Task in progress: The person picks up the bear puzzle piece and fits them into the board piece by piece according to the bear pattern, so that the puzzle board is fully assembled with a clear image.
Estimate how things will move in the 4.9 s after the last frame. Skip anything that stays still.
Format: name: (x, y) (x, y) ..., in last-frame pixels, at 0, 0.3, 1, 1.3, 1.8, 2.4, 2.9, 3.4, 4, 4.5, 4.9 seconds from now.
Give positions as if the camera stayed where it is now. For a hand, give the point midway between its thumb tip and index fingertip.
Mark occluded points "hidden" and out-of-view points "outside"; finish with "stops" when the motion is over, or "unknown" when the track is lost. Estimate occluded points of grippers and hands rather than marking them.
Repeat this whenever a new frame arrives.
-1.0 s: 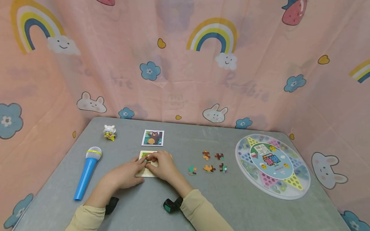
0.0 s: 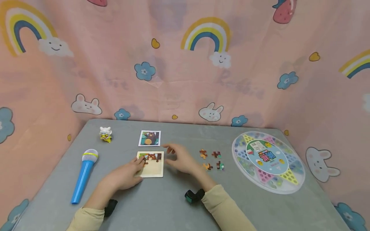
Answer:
brown and orange bear torso puzzle piece: (203, 154) (203, 154) (203, 154) (203, 154) (203, 154) (203, 154) (204, 151) (204, 144) (203, 143) (199, 145) (195, 144)
right hand: (170, 153) (194, 147) (211, 149) (210, 152) (210, 153) (210, 153) (210, 150) (211, 143) (210, 143) (206, 144) (201, 144)

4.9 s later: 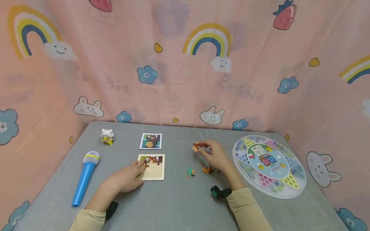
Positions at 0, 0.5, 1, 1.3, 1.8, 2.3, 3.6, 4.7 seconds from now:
brown and orange bear torso puzzle piece: (196, 147) (180, 150) (159, 156) (150, 160) (150, 164) stops
right hand: (202, 147) (187, 150) (167, 154) (158, 158) (158, 164) stops

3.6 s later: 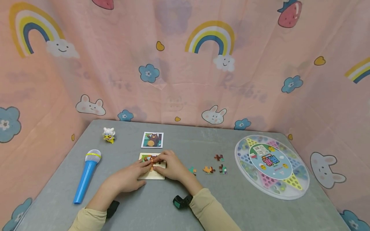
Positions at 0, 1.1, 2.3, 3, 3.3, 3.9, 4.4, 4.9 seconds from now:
dark brown and teal puzzle piece: (219, 157) (219, 157) (219, 157) (219, 157) (219, 158) (219, 158) (219, 156) (219, 149)
right hand: (159, 165) (159, 164) (220, 147) (227, 154) (225, 157) (225, 157) (225, 156) (226, 150)

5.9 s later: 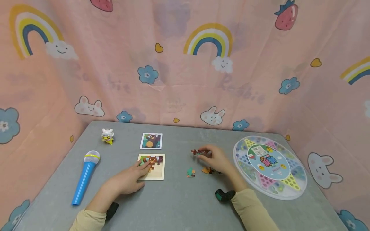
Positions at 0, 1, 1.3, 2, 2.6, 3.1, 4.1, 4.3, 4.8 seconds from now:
dark brown and teal puzzle piece: (195, 152) (159, 158) (160, 160) (159, 164) stops
left hand: (155, 175) (155, 175) (155, 175) (158, 173) (158, 173) (157, 171) (150, 170) stops
right hand: (203, 154) (168, 157) (167, 161) (165, 166) (165, 166) (162, 172) (163, 171) (166, 168) (192, 162)

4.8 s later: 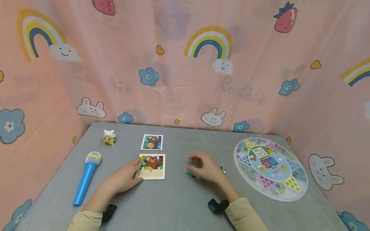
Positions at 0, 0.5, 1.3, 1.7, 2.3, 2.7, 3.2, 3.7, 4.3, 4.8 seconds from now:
green and orange corner puzzle piece: (191, 175) (191, 175) (192, 174) (194, 170) (201, 154) (193, 154) (173, 158) (148, 168) (143, 171) (143, 172)
right hand: (192, 163) (198, 173) (199, 175) (202, 171) (208, 156) (200, 156) (181, 159) (158, 168) (152, 173) (152, 172)

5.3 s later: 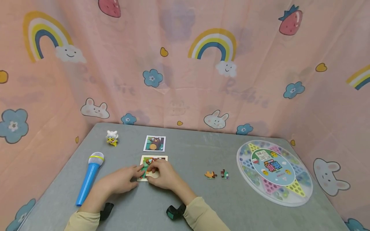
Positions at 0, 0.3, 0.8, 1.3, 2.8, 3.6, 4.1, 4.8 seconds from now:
right hand: (154, 174) (154, 174) (153, 174) (154, 174) (217, 165) (216, 173) stops

